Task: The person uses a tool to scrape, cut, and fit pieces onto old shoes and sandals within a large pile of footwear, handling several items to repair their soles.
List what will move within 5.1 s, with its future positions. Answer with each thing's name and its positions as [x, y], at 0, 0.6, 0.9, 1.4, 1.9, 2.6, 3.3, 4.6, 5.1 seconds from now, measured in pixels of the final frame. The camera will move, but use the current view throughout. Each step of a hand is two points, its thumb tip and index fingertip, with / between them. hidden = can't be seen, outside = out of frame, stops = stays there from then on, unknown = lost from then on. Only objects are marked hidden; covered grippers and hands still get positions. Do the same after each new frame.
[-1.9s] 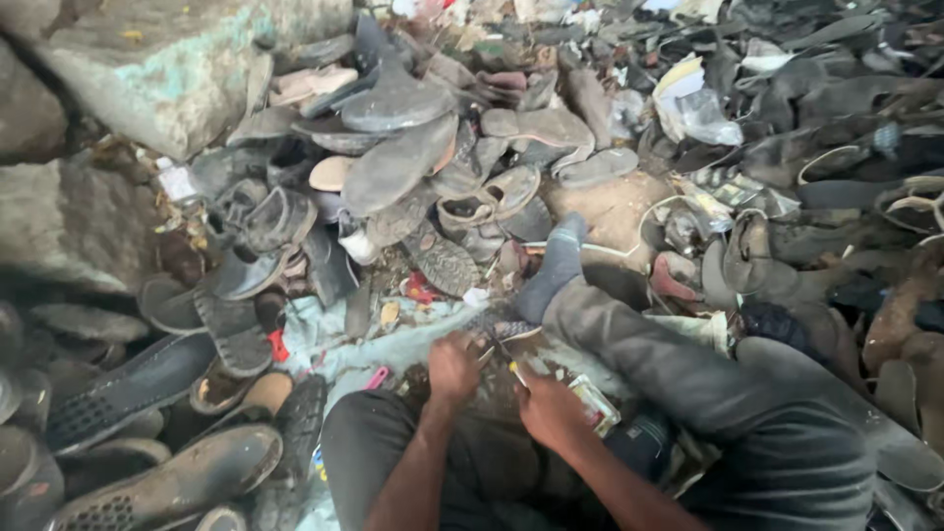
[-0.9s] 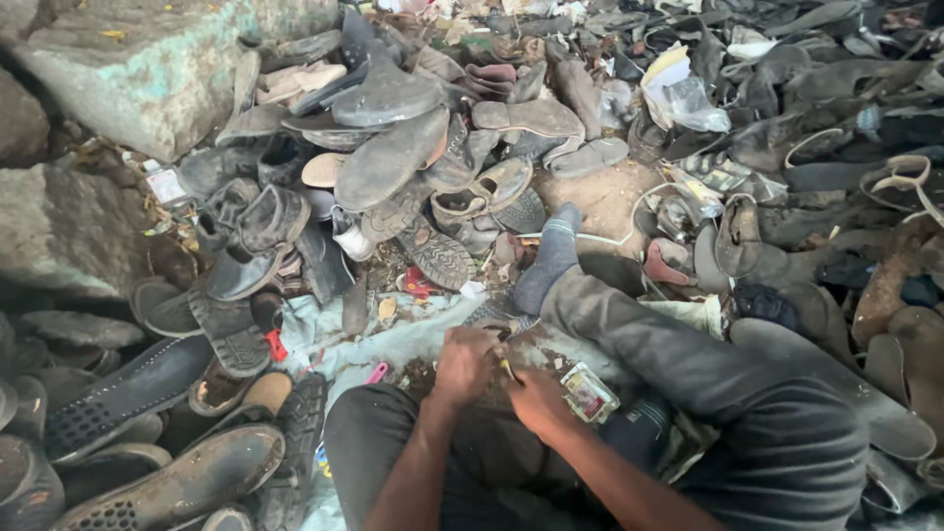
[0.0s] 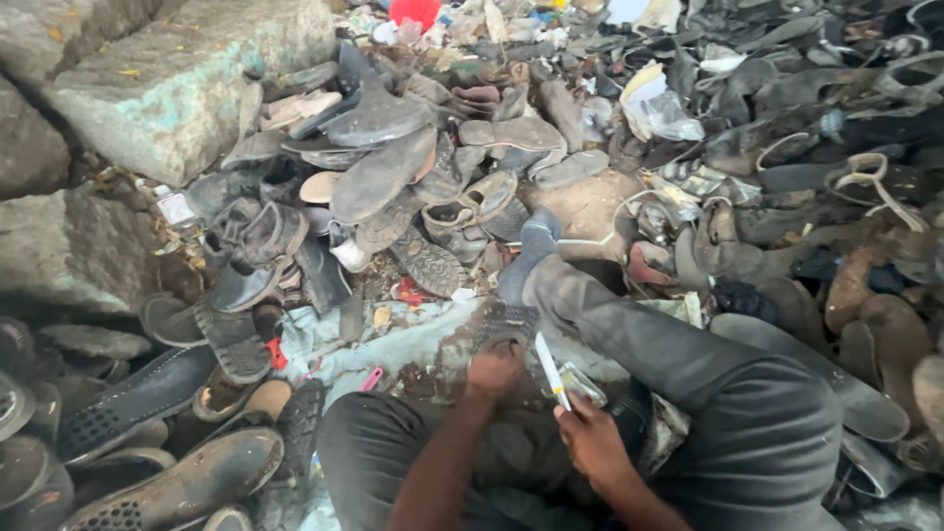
knife with yellow handle: [555, 381] [532, 387] [515, 401] [483, 455] [552, 422] [571, 397] [552, 359] [512, 357] [521, 397]
blue patterned shoe: [504, 327] [507, 337] [505, 338] [498, 338] [507, 332] [488, 309] [473, 309] stops
left hand: [520, 352]/[516, 343] [516, 359]/[509, 352] [514, 355]/[508, 349] [476, 325]/[471, 343] [492, 380]/[496, 374] [537, 356]/[538, 346] [519, 319]/[517, 308] [467, 310]/[477, 305] [498, 341]/[502, 328]
right hand: [557, 412]/[553, 400] [532, 401]/[530, 390] [516, 404]/[519, 394] [494, 454]/[493, 453] [555, 453]/[551, 439] [575, 431]/[573, 406] [551, 372]/[555, 355] [514, 387]/[518, 357] [514, 406]/[515, 387]

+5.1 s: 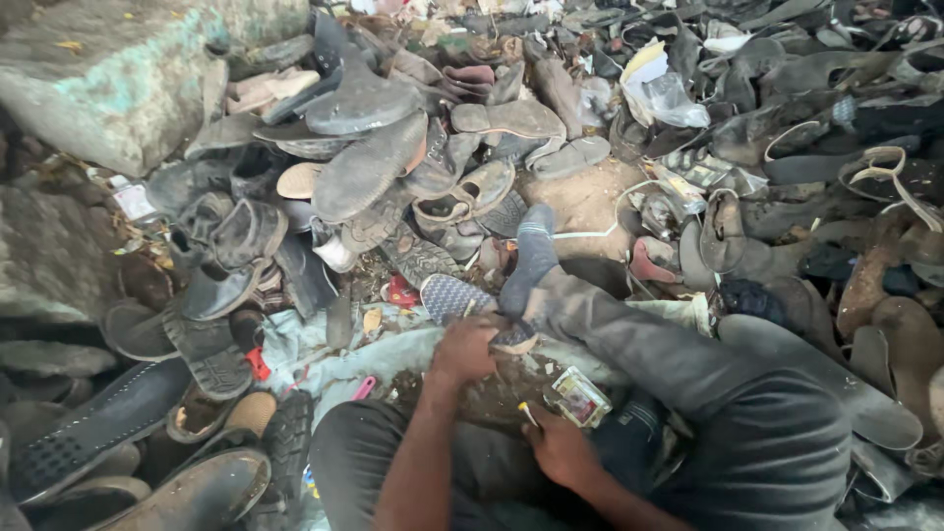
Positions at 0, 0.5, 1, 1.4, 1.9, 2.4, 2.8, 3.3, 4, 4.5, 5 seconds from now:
knife with yellow handle: [524, 407] [561, 396] [516, 352] [508, 375] [515, 413] [532, 382] [529, 378] [519, 404] [539, 399] [530, 417] [537, 445]
blue patterned shoe: [472, 310] [466, 360] [468, 352] [473, 342] [479, 333] [495, 329] [492, 328] [486, 331] [505, 346] [504, 348] [500, 352]
left hand: [497, 345]/[501, 331] [512, 335]/[499, 330] [500, 333]/[497, 329] [479, 328]/[477, 331] [477, 327]/[463, 325] [517, 354]/[511, 350] [510, 357]/[505, 345] [489, 345]/[485, 353] [503, 350]/[512, 362] [497, 349]/[509, 360] [469, 348]/[487, 329]
right hand: [518, 417]/[517, 395] [552, 409]/[557, 383] [511, 367]/[511, 341] [507, 396]/[509, 370] [513, 430]/[511, 401] [524, 394]/[527, 367] [531, 394]/[530, 375] [523, 419]/[524, 405] [541, 447]/[543, 432] [540, 458]/[545, 444] [544, 474]/[549, 460]

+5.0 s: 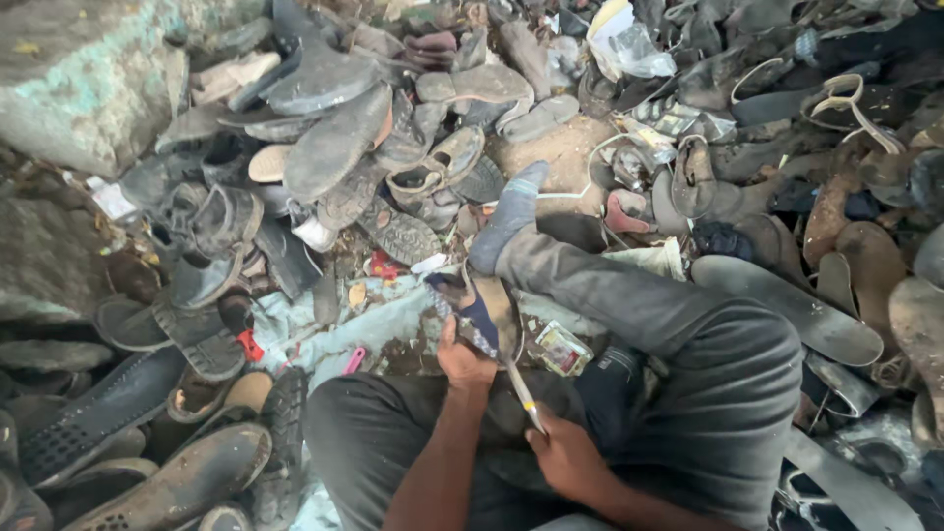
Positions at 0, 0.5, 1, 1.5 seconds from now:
knife with yellow handle: [525, 398] [554, 376] [547, 374] [541, 349]
blue patterned shoe: [481, 313] [482, 316] [456, 307] [464, 315]
left hand: [450, 312]/[466, 292] [480, 331]/[478, 302] [533, 353]/[533, 328] [520, 331]/[518, 325]
right hand: [533, 424]/[538, 411] [559, 407]/[559, 382] [557, 410]/[555, 380] [548, 375]/[552, 349]

